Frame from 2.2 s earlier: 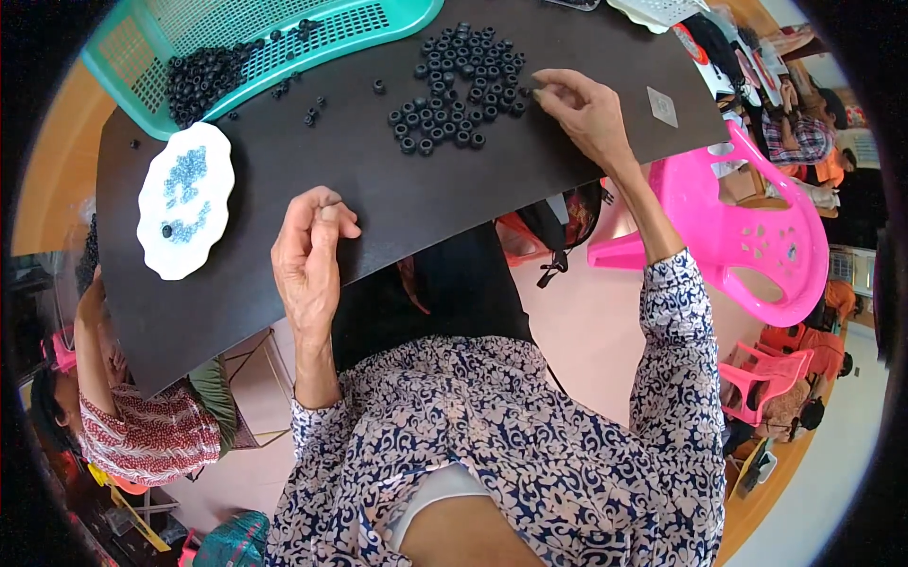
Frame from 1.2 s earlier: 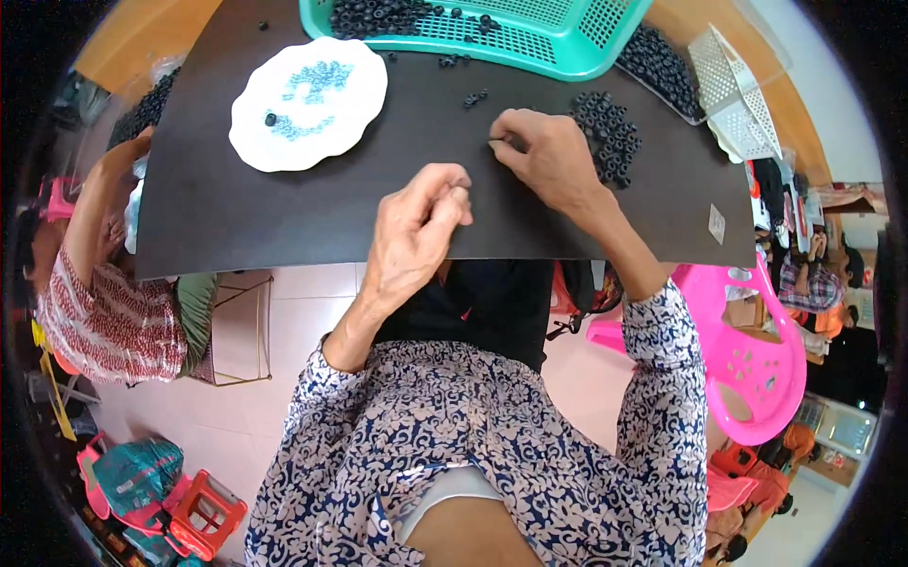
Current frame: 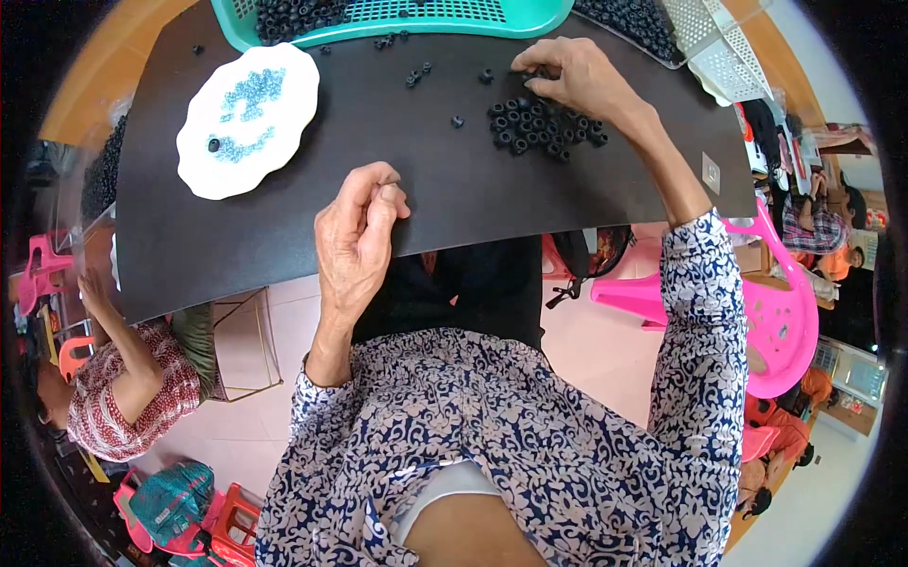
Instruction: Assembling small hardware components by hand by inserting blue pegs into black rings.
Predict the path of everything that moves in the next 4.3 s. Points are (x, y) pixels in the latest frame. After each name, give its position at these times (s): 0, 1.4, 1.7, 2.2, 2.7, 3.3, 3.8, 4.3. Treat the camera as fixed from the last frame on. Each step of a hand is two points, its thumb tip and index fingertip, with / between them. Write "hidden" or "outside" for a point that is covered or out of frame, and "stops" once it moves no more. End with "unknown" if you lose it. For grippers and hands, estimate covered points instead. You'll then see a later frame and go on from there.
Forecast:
black ring: (529, 75) (386, 154) (392, 155) (393, 159) (385, 175) (401, 185) (408, 189) (411, 192)
left hand: (388, 190)/(395, 179) (352, 156)/(387, 148) (368, 159)/(392, 147) (366, 162)/(395, 149) (380, 181)/(386, 176) (404, 194)/(400, 184) (408, 201)/(401, 191) (412, 206)/(402, 193)
right hand: (532, 76)/(520, 57) (397, 170)/(375, 144) (406, 173)/(384, 141) (407, 177)/(389, 149) (377, 105)/(364, 100) (277, 68)/(261, 65) (256, 91)/(246, 84) (248, 89)/(238, 86)

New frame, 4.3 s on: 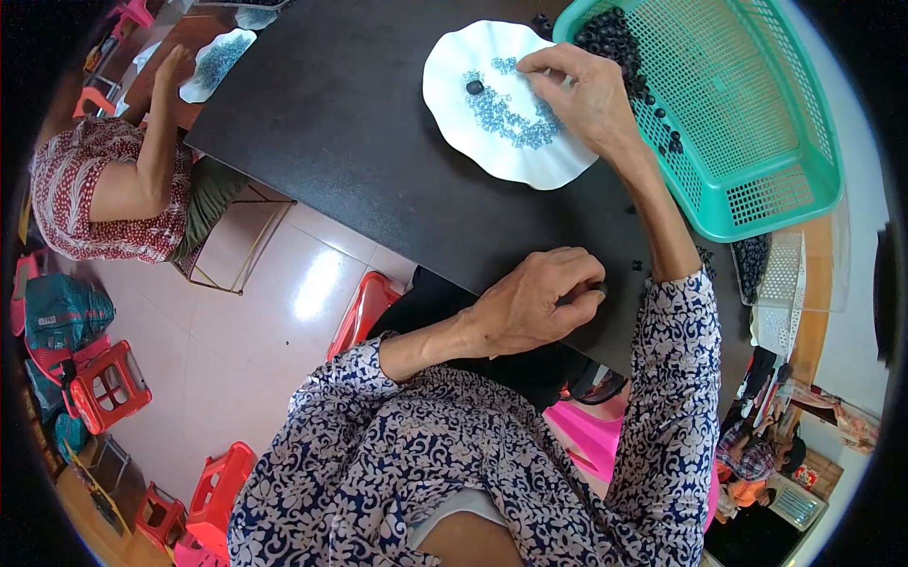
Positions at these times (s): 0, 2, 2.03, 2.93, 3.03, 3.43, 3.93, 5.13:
black ring: (600, 288) hidden hidden (602, 254) (601, 254) (598, 263) (596, 264) (611, 252)
tiny blue peg: hidden (540, 85) (552, 95) (605, 255) (603, 254) hidden hidden (613, 252)
small black plug: (655, 209) (655, 209) (655, 209) (655, 209) (655, 209) (655, 209) (655, 209) (634, 265)
left hand: (593, 297)/(592, 282) (593, 270)/(591, 256) (592, 263)/(591, 249) (601, 255)/(600, 260) (601, 254)/(600, 259) (598, 264)/(598, 267) (595, 267)/(594, 267) (606, 245)/(616, 250)
right hand: (538, 78)/(530, 64) (551, 94)/(552, 82) (565, 98)/(562, 89) (609, 269)/(613, 250) (608, 267)/(610, 250) (607, 273)/(608, 257) (682, 237)/(684, 222) (630, 272)/(630, 257)

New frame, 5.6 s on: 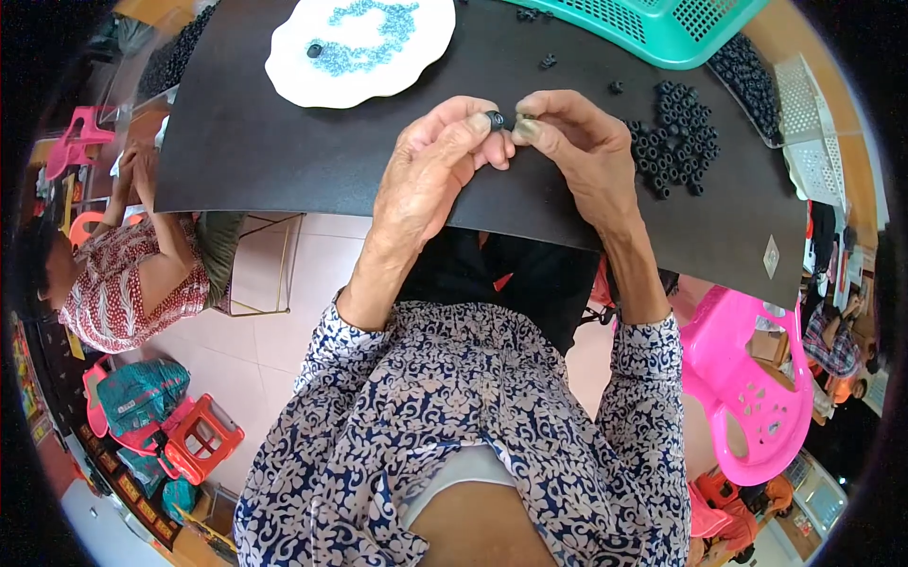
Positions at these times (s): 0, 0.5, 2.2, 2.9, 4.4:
black ring: (494, 120) (503, 132) (488, 156) (485, 156) (473, 173)
small black plug: (518, 122) (524, 131) (502, 163) (500, 166) (485, 182)
left hand: (479, 116)/(506, 121) (488, 130)/(510, 136) (482, 159)/(494, 153) (477, 158)/(496, 154) (462, 171)/(495, 172)
right hand: (529, 132)/(523, 110) (528, 148)/(529, 119) (508, 180)/(509, 156) (504, 185)/(507, 162) (486, 201)/(478, 155)

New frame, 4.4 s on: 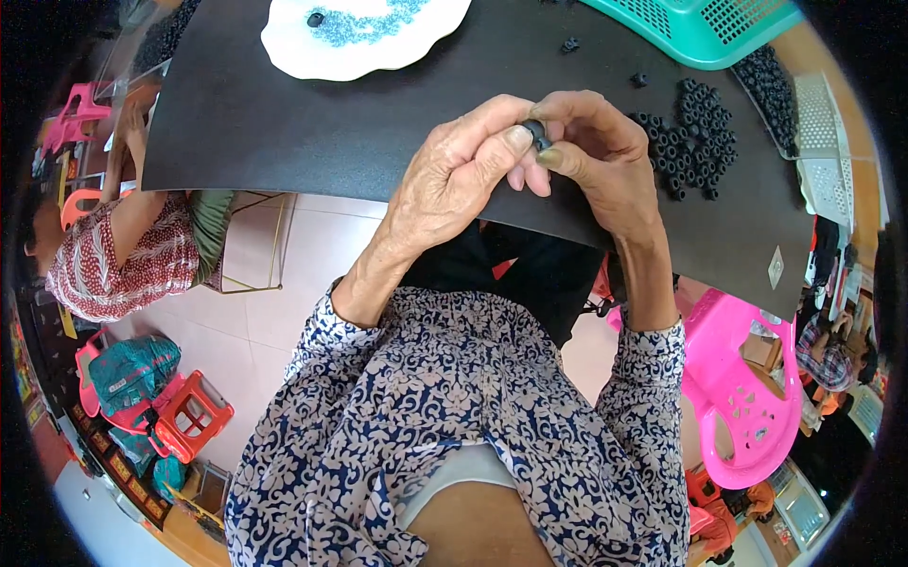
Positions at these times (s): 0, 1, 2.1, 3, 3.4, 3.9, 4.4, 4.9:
black ring: (532, 132) (534, 119) (567, 115) (567, 95) (570, 100) (574, 105) (571, 101) (570, 93)
small black plug: (543, 143) (546, 123) hidden (577, 95) (579, 102) (582, 112) (581, 108) (583, 101)
left hand: (523, 128)/(550, 136) (520, 114)/(550, 118) (565, 103)/(580, 125) (559, 82)/(575, 118) (561, 89)/(579, 117) (568, 104)/(583, 106) (571, 101)/(580, 98) (565, 95)/(577, 93)
right hand: (545, 162)/(539, 114) (553, 123)/(536, 93) (572, 132)/(567, 97) (589, 95)/(571, 85) (589, 102)/(579, 89) (584, 122)/(581, 92) (586, 128)/(591, 103) (586, 115)/(590, 91)

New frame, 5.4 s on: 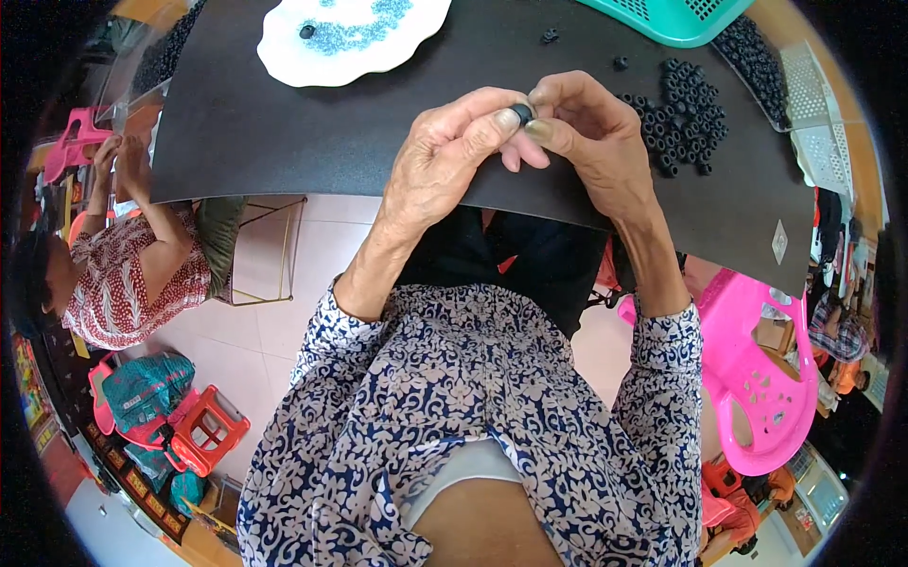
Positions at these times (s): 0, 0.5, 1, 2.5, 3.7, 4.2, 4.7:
black ring: (521, 113) (526, 129) (529, 120) (588, 127) hidden hidden hidden
left hand: (511, 118)/(534, 108) (523, 132)/(543, 127) (517, 116)/(542, 119) (514, 113)/(527, 132) (526, 122)/(538, 133) (527, 126)/(539, 138) (519, 119)/(536, 127)
right hand: (531, 130)/(534, 102) (536, 142)/(541, 123) (539, 133)/(542, 115) (597, 145)/(606, 131) (652, 99)/(647, 76) (647, 103)/(640, 73) (647, 102)/(634, 75)

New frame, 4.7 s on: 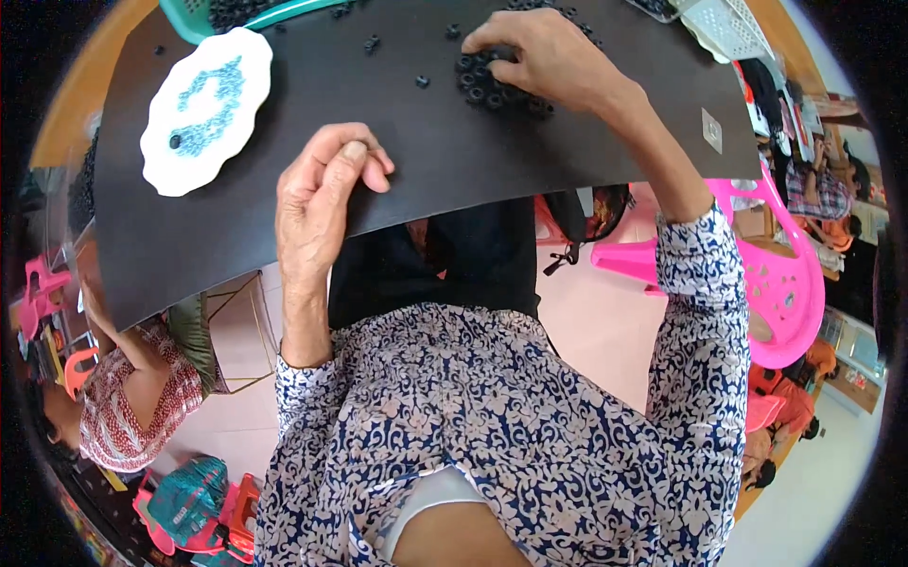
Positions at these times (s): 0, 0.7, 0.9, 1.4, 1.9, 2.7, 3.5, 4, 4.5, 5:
black ring: (482, 58) (420, 111) (405, 130) (411, 143) (407, 140) (371, 164) (390, 171) stops
left hand: (357, 147)/(380, 145) (378, 123)/(400, 123) (388, 130)/(408, 129) (403, 144)/(417, 141) (396, 145)/(412, 143) (371, 172)/(366, 163) (390, 183)/(380, 168) (393, 186)/(380, 167) stops
right hand: (498, 61)/(473, 41) (437, 122)/(417, 97) (415, 148)/(392, 116) (431, 163)/(406, 127) (429, 140)/(415, 127) (440, 147)/(434, 142) (239, 61)/(231, 58) (228, 93)/(218, 90) (214, 96)/(206, 94) (216, 105)/(210, 98)

